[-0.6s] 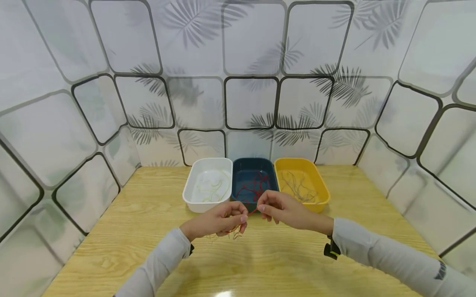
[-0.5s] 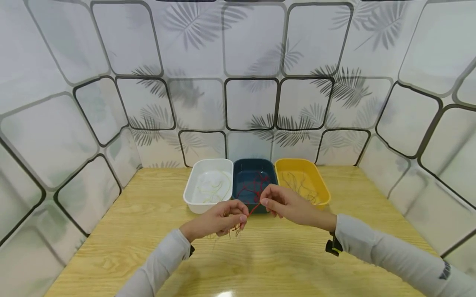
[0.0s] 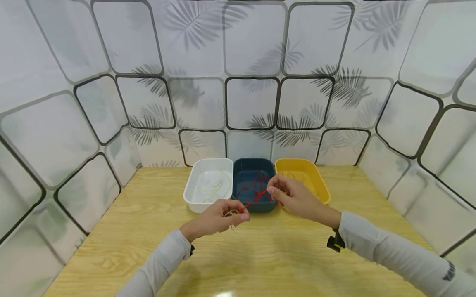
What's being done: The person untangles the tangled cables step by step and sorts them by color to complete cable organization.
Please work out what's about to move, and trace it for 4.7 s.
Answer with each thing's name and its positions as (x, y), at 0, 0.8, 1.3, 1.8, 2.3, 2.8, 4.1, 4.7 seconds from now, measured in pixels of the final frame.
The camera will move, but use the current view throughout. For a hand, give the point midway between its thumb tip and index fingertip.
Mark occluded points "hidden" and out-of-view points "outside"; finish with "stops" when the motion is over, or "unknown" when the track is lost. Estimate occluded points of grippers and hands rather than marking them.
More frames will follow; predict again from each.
red cable: (257, 200) (268, 190) (297, 174) (294, 155) (266, 177) (251, 190) stops
grey cable: (232, 216) (254, 195) (248, 195) (245, 195) (250, 199) (250, 198) (257, 209) (259, 206)
left hand: (246, 215) (242, 208) (236, 209) (234, 209) (239, 213) (239, 212) (245, 219) (250, 210)
right hand: (269, 191) (296, 177) (312, 159) (311, 150) (279, 167) (263, 187) (270, 209) (261, 203)

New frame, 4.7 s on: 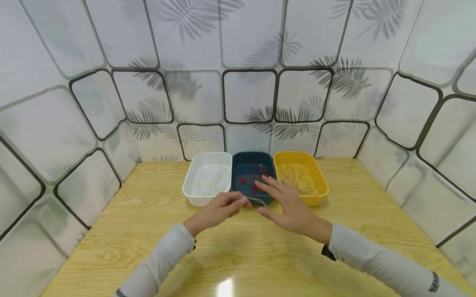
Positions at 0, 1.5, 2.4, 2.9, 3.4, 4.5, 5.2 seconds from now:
grey cable: (255, 200) (299, 176) (302, 182) stops
yellow cable: hidden hidden hidden hidden hidden (247, 206) (258, 207)
left hand: (247, 204) (234, 204) (234, 214) (236, 210) (241, 208) (244, 202) (239, 216)
right hand: (258, 197) (310, 170) (314, 175) (302, 178) (270, 198) (247, 216) unknown

